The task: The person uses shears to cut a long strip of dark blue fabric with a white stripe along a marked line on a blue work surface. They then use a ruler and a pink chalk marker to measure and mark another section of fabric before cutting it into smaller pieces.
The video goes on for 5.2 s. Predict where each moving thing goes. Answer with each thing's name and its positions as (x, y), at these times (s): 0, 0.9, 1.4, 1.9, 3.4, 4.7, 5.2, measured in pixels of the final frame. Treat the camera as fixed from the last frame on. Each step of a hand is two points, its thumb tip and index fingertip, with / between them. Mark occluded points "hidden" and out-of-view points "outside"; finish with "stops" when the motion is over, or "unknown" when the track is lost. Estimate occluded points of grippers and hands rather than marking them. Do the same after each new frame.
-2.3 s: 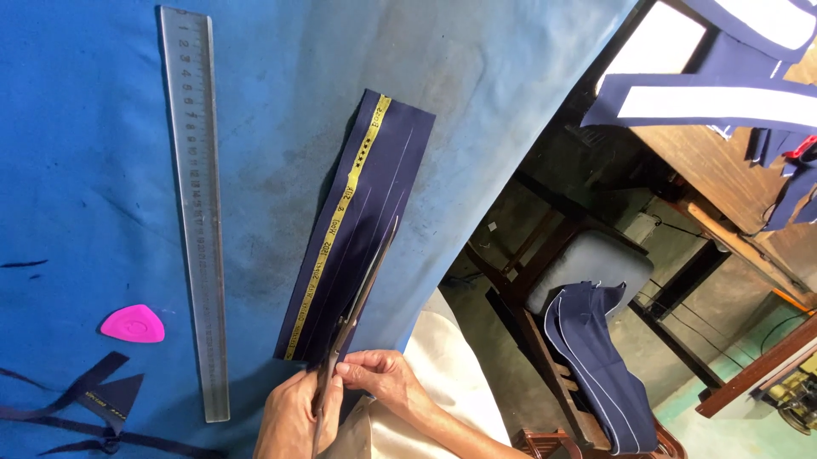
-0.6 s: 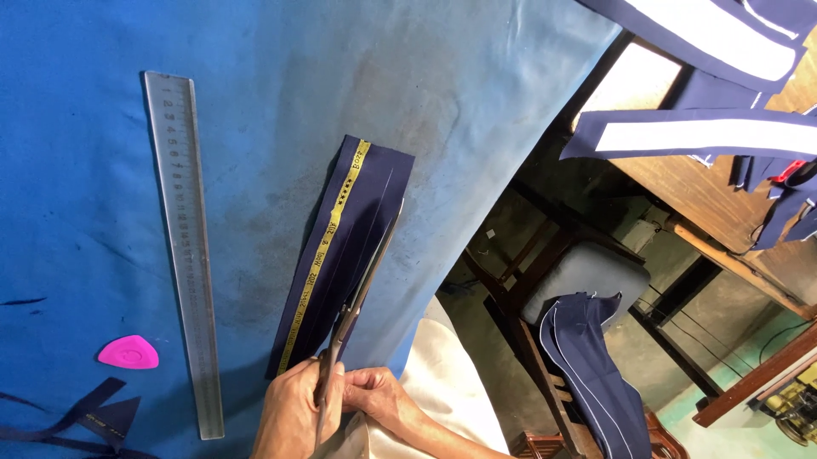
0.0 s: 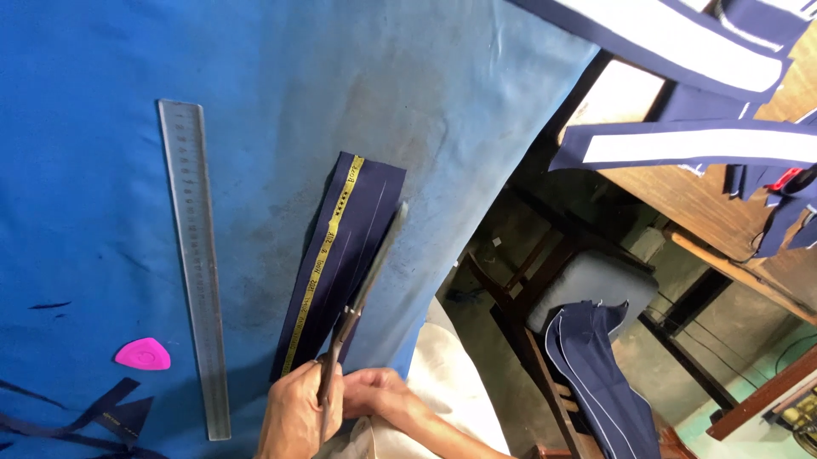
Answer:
large metal tailor's shears: (350, 316) outside (280, 438) (287, 431) (288, 423) (292, 409) (296, 398)
navy fabric strip with chalk line: (357, 272) (358, 269) (352, 277) (346, 284) (350, 284) (356, 266) (357, 270)
navy selvage strip with yellow lettering: (320, 261) (324, 263) (320, 275) (317, 283) (318, 283) (323, 262) (324, 263)
left hand: (337, 371)/(330, 392) outside outside outside outside outside (288, 446)/(286, 457)
right hand: (347, 401)/(345, 399) (330, 439)/(324, 437) (317, 398)/(312, 379) (307, 396)/(303, 390) (307, 399)/(302, 387) (323, 373)/(321, 360) (315, 371)/(321, 387)

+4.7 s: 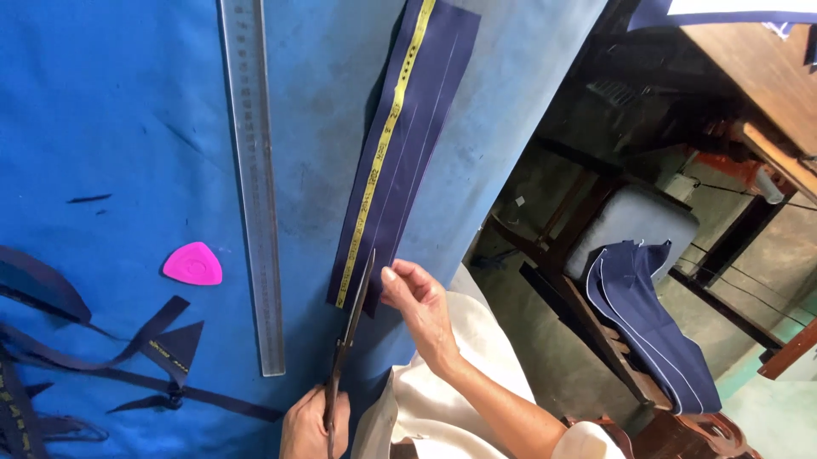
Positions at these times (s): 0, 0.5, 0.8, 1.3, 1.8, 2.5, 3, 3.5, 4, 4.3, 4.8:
large metal tailor's shears: (345, 342) (348, 330) (348, 329) (351, 317) (356, 304) (358, 292) (362, 278) (366, 270) (368, 268) (372, 259) (377, 252)
left hand: (339, 394)/(338, 405) (346, 377)/(344, 390) (345, 376)/(342, 394) (349, 364)/(344, 385) (355, 354)/(350, 371) (361, 337)/(357, 355) (359, 324)/(354, 356) (370, 314)/(366, 326) (369, 313)/(369, 336) (378, 302)/(374, 314) (379, 295)/(378, 313)
right hand: (387, 277)/(381, 270) (381, 272)/(387, 291) (383, 270)/(387, 289) (385, 272)/(376, 281) (396, 241)/(391, 242) (397, 243)/(397, 244) (414, 224)/(407, 241) (488, 48)/(512, 13) (483, 42)/(507, 16) stops

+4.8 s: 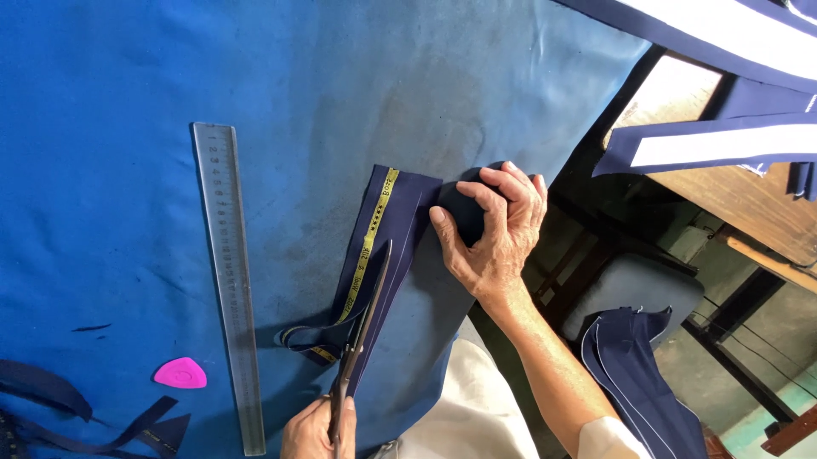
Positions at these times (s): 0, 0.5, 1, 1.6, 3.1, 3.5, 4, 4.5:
large metal tailor's shears: (354, 349) (355, 336) (360, 326) (366, 314) outside outside (285, 450) (298, 420)
navy fabric strip with chalk line: (397, 274) (397, 274) (397, 274) (397, 274) (397, 274) (389, 284) (411, 252) (423, 177)
navy selvage strip with yellow lettering: (363, 264) (363, 264) (363, 264) (363, 264) (215, 273) (192, 296) stops
left hand: (351, 397)/(350, 412) (355, 383)/(354, 398) (359, 372)/(358, 389) (367, 360)/(364, 377) outside outside outside outside
right hand: (435, 207)/(462, 189) (437, 206)/(463, 189) (438, 205)/(465, 187) (438, 206)/(465, 188) (221, 424)/(237, 411) (364, 323)/(309, 317) (452, 339)/(482, 329) (393, 348)/(389, 331)

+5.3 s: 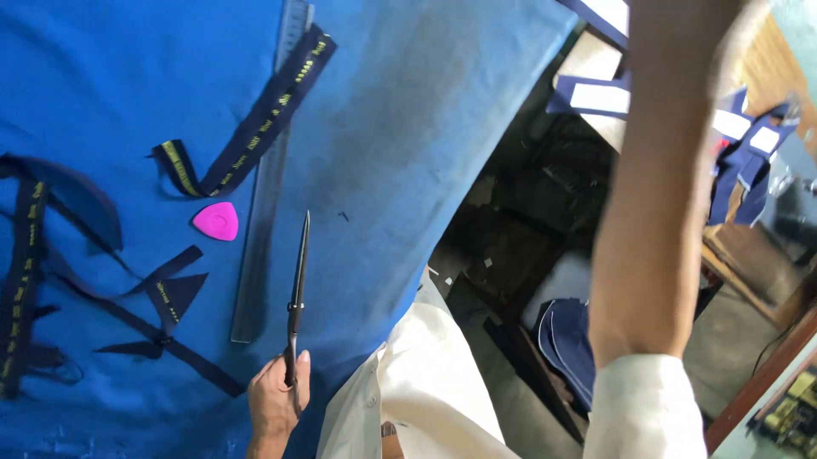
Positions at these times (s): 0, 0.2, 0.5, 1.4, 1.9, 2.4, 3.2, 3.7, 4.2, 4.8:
large metal tailor's shears: (295, 307) (299, 304) (316, 306) (344, 315) (352, 303) (355, 303) (353, 305) (348, 316) (352, 300) (293, 277)
navy fabric strip with chalk line: (509, 26) outside (453, 53) (421, 140) (419, 149) (421, 148) (419, 154) (420, 150) (422, 153) (416, 143)
left hand: (307, 357)/(303, 372) (310, 354)/(304, 374) (322, 354)/(320, 363) (341, 357)/(335, 363) (349, 343)/(345, 356) (352, 341)/(348, 357) (347, 346)/(338, 367) (345, 357)/(339, 371) (348, 339)/(343, 355) (302, 317)/(287, 339)
right hand: (528, 16)/(523, 23) (522, 12)/outside (396, 147)/(405, 165) (387, 236)/(387, 230) (385, 238)/(387, 236) (386, 236)/(384, 233) (386, 236)/(388, 236) (388, 229)/(390, 232) (387, 234)/(390, 235) (391, 243)/(370, 251)

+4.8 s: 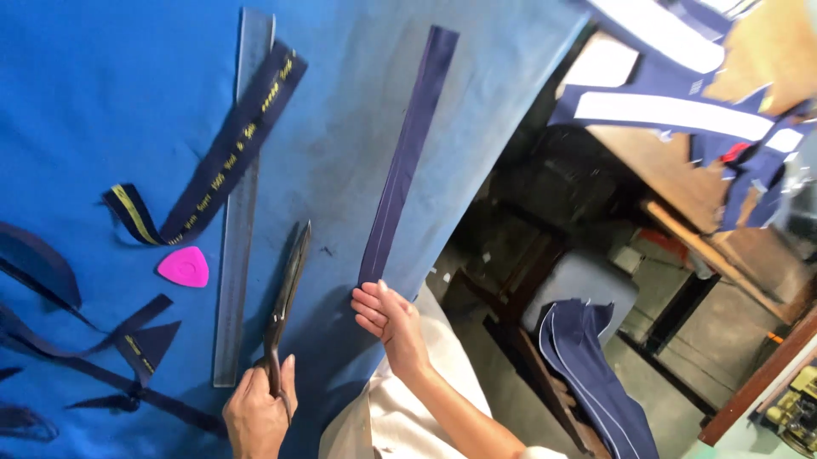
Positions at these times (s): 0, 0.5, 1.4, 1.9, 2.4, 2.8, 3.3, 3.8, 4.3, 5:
large metal tailor's shears: (280, 316) (279, 308) (349, 346) (348, 320) (353, 314) (353, 314) (353, 310) (355, 303) (355, 305) (357, 296)
navy fabric strip with chalk line: (408, 156) (412, 128) (412, 128) (419, 134) (420, 139) (419, 143) (421, 132) (423, 132) (425, 135) (426, 127)
left hand: (291, 360)/(276, 385) (299, 362)/(280, 387) (341, 399)/(333, 405) (345, 366)/(338, 374) (349, 358)/(346, 374) (349, 358)/(343, 383) (352, 355)/(348, 372) (352, 346)/(351, 366) (351, 350)/(347, 374) (352, 340)/(345, 364)
right hand: (384, 283)/(361, 286) (430, 255)/(425, 254) (419, 273)/(385, 300) (390, 243)/(388, 234) (390, 246)/(391, 240) (391, 244)/(393, 241) (392, 225)/(390, 226) (391, 226)/(388, 226) (393, 225)/(394, 226) (394, 220)/(392, 219)

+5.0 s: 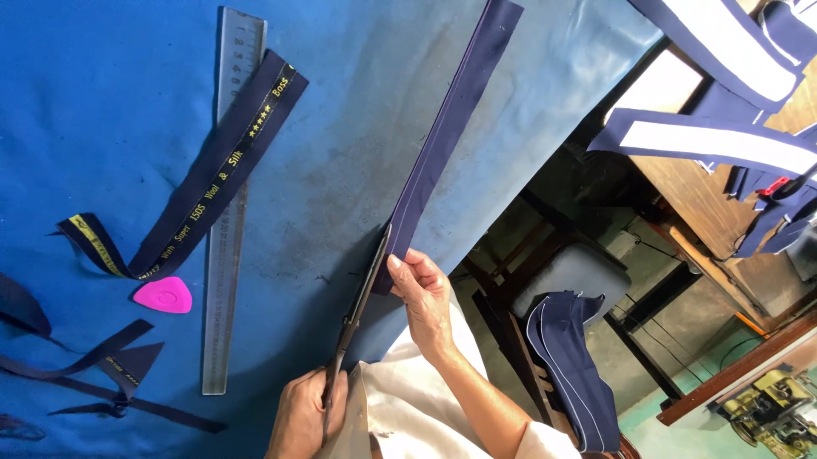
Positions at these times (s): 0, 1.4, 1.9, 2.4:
large metal tailor's shears: (350, 324) (257, 404) outside outside
navy fabric strip with chalk line: (440, 143) outside hidden hidden
navy selvage strip with yellow lettering: (212, 185) (212, 185) (212, 185) (57, 272)
left hand: (343, 374)/(335, 397) (289, 444)/outside outside outside
right hand: (396, 263)/(394, 257) outside (266, 243)/(238, 222) (9, 392)/outside

